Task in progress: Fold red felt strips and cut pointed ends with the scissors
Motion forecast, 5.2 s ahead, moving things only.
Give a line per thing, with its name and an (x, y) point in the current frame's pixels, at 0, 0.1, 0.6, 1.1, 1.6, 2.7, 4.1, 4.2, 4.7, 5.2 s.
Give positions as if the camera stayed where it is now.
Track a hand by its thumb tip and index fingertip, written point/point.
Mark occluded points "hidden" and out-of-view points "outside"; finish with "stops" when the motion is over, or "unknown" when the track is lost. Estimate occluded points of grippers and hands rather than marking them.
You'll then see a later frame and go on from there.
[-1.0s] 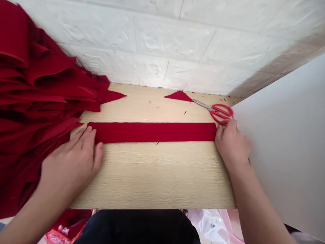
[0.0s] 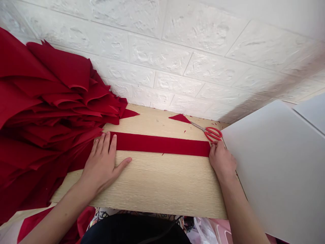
long red felt strip: (157, 144) (158, 145) (158, 143) (156, 142) (156, 143) (160, 142) stops
left hand: (129, 158)/(114, 136) (129, 157)/(114, 136) (117, 156)/(115, 137) (121, 154)/(113, 137) (122, 154)/(113, 138) (128, 148)/(111, 135) (131, 140)/(122, 125) (131, 140)/(121, 125) (131, 139)/(116, 125) (155, 137)/(150, 131)
right hand: (213, 145)/(212, 145) (216, 145)/(215, 144) (91, 165)/(108, 134) (142, 153)/(150, 135) (195, 150)/(196, 136) (196, 149)/(199, 136) (197, 150)/(201, 134) (197, 150)/(202, 134) stops

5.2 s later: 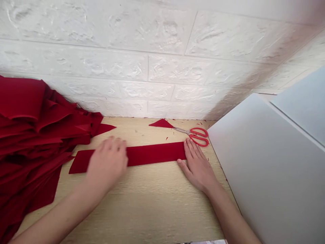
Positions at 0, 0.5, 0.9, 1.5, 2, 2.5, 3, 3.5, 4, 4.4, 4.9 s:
long red felt strip: (137, 156) (140, 157) (136, 163) (131, 158) stops
left hand: (125, 154)/(124, 146) (147, 151)/(143, 152) (136, 158)/(133, 158) (161, 148)/(161, 150) (171, 145)/(169, 142) (182, 143)/(184, 147) (184, 143)/(186, 147) (186, 143)/(187, 145) (186, 143)/(188, 142) (185, 143)/(186, 145) (184, 144)/(185, 147)
right hand: (178, 159)/(184, 139) (181, 159)/(184, 141) (192, 152)/(189, 146) (193, 149)/(192, 143) (187, 143)/(186, 143) (189, 145)/(186, 143) (189, 145)/(186, 143) (189, 146)/(192, 144) (189, 147)/(192, 145) (189, 146)/(192, 145) (191, 146)/(194, 144)

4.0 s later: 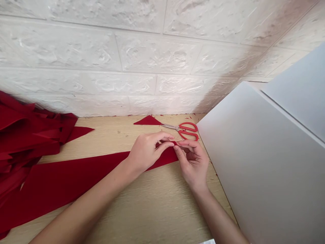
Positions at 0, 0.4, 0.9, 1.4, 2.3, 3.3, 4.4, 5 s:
long red felt strip: (108, 168) (109, 167) (108, 167) (108, 167) (106, 168) (104, 167) (98, 171) (98, 171)
left hand: (172, 142)/(174, 141) (170, 143)/(172, 145) (170, 144)/(172, 147) (167, 144)/(167, 147) (166, 143)/(169, 145) (163, 135)/(165, 136) (162, 135)/(164, 137) (162, 138)/(168, 142)
right hand: (176, 146)/(178, 144) (175, 146)/(179, 144) (177, 145)/(181, 143) (174, 147)/(178, 144) (171, 148)/(176, 145) (171, 147)/(175, 144) (171, 152)/(169, 153) (172, 142)/(168, 142)

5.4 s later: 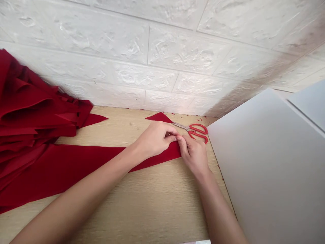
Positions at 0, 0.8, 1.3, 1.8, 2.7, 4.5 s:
long red felt strip: (111, 159) (127, 161) (126, 160) (123, 164) (119, 161) (123, 160)
left hand: (176, 137)/(178, 144) (156, 149)/(141, 154) (117, 156)/(104, 159) (101, 172)/(95, 171) (176, 185)/(174, 157) (67, 164)/(74, 141)
right hand: (177, 136)/(181, 150) (188, 133)/(192, 151) (187, 132)/(192, 148) (183, 134)/(183, 145) (181, 138)/(184, 145) (178, 138)/(182, 144)

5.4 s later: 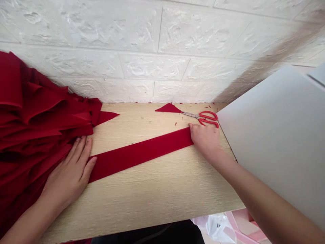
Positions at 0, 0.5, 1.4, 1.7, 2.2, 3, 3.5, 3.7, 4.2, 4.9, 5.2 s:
left hand: (93, 159)/(89, 138) (95, 158)/(90, 140) (192, 130)/(189, 126) (191, 126)/(188, 130) (190, 126)/(188, 131) (195, 122)/(200, 124) (195, 119)/(199, 121) (195, 119)/(196, 118) (194, 119)/(195, 121) (194, 121)/(198, 123) (193, 121)/(197, 123)
right hand: (192, 125)/(196, 132) (194, 123)/(197, 131) (197, 122)/(196, 130) (202, 118)/(198, 131) (197, 123)/(196, 130) (198, 123)/(197, 128) (199, 123)/(194, 125) (199, 123)/(195, 125) stops

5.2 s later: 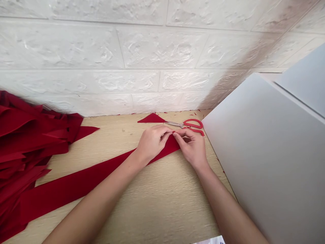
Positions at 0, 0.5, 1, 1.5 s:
left hand: (171, 133)/(175, 134) (169, 133)/(171, 135) (172, 131)/(170, 132) (156, 135)/(154, 135)
right hand: (174, 133)/(172, 134) (174, 133)/(173, 134) (179, 130)/(178, 135) (172, 134)/(170, 138)

